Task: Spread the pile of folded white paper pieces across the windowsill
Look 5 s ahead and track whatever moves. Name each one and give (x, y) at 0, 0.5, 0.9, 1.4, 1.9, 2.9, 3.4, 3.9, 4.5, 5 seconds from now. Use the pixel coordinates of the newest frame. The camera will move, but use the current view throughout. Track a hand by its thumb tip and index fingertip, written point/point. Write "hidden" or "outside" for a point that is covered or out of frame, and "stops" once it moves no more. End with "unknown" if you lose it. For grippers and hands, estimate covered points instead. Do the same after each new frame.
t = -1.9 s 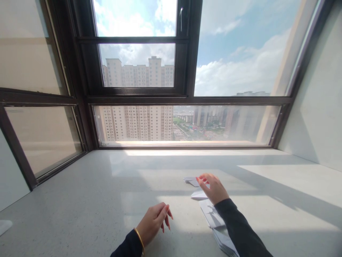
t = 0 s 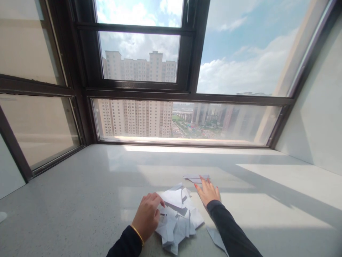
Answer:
pile of folded white paper pieces: (177, 216) (179, 215) (178, 214) (178, 214) (176, 214) (174, 217) (170, 211) stops
narrow folded white paper piece: (197, 179) (191, 179) (190, 180) (183, 184) hidden hidden hidden hidden hidden hidden
flat folded white paper piece: (216, 237) (216, 237) (216, 237) (216, 237) (216, 237) (216, 237) (216, 237) (224, 243) stops
left hand: (154, 212)/(164, 210) (175, 230)/(175, 205) (156, 213)/(165, 197) (169, 221)/(170, 202) (159, 211)/(166, 199) (168, 215)/(170, 201) (166, 220)/(171, 205) (160, 209)/(167, 200) stops
right hand: (197, 186)/(199, 179) (189, 187)/(187, 183) (191, 185)/(190, 182) (191, 186)/(189, 183) (190, 184)/(187, 185) (183, 192)/(179, 189) (196, 187)/(193, 187) (217, 236)/(199, 199) (217, 234)/(199, 200) (215, 235)/(206, 215)

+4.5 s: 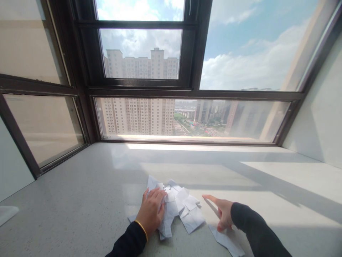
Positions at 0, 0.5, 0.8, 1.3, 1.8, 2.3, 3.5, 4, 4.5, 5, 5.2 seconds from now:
pile of folded white paper pieces: (174, 206) (173, 206) (173, 206) (173, 206) (173, 206) (171, 206) (167, 211) (168, 211) (169, 214) (166, 215) (168, 217)
left hand: (162, 205)/(169, 196) (162, 205)/(169, 197) (162, 205)/(169, 196) (161, 205)/(168, 196) (161, 204)/(168, 193) (160, 197)/(162, 186) (174, 211)/(171, 196) (174, 211)/(172, 196) (166, 197)/(165, 197) (162, 199)/(160, 189) (163, 200)/(162, 189)
right hand: (221, 231)/(203, 197) (219, 232)/(209, 213) (220, 235)/(212, 217) (223, 238)/(215, 222) (213, 246)/(215, 234) (196, 182)/(194, 182) (167, 173)/(169, 169) (170, 170)/(171, 172) (178, 197)/(174, 189) (167, 221)/(169, 197) (173, 206)/(170, 200)

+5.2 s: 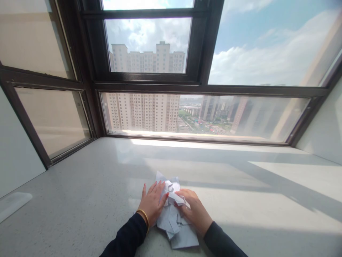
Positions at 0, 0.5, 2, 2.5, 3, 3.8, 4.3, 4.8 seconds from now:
pile of folded white paper pieces: (172, 213) (168, 212) (173, 213) (173, 213) (172, 213) (167, 207) stops
left hand: (167, 195)/(166, 185) (159, 186)/(162, 178) (168, 199)/(172, 191) (169, 200)/(172, 191) (169, 200)/(172, 190) (158, 189)/(161, 181) (161, 190)/(163, 182) (159, 188)/(161, 176)

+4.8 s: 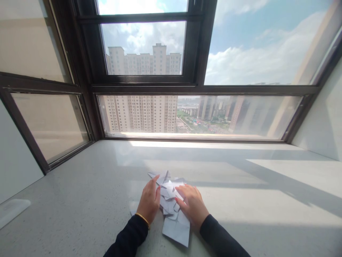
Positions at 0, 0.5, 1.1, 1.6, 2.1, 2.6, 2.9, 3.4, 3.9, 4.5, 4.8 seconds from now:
pile of folded white paper pieces: (170, 207) (172, 208) (163, 208) (166, 212) (149, 201) (133, 197) (134, 199) (133, 197) (131, 198) (127, 195) (124, 188)
left hand: (159, 189)/(161, 177) (172, 204)/(170, 187) (155, 192)/(160, 179) (173, 203)/(173, 188) (173, 211)/(174, 192) (166, 200)/(166, 186) (175, 211)/(174, 193) (164, 200)/(166, 188) (155, 201)/(164, 189) (154, 201)/(157, 189) (146, 193)/(150, 179)
right hand: (177, 198)/(175, 190) (180, 192)/(180, 185) (180, 190)/(178, 190) (184, 185)/(179, 187) (184, 185)/(181, 183) (180, 191)/(176, 185) (177, 192)/(173, 187) (177, 193)/(174, 188) (178, 192)/(175, 189) (178, 193)/(174, 189) (175, 192)/(173, 188)

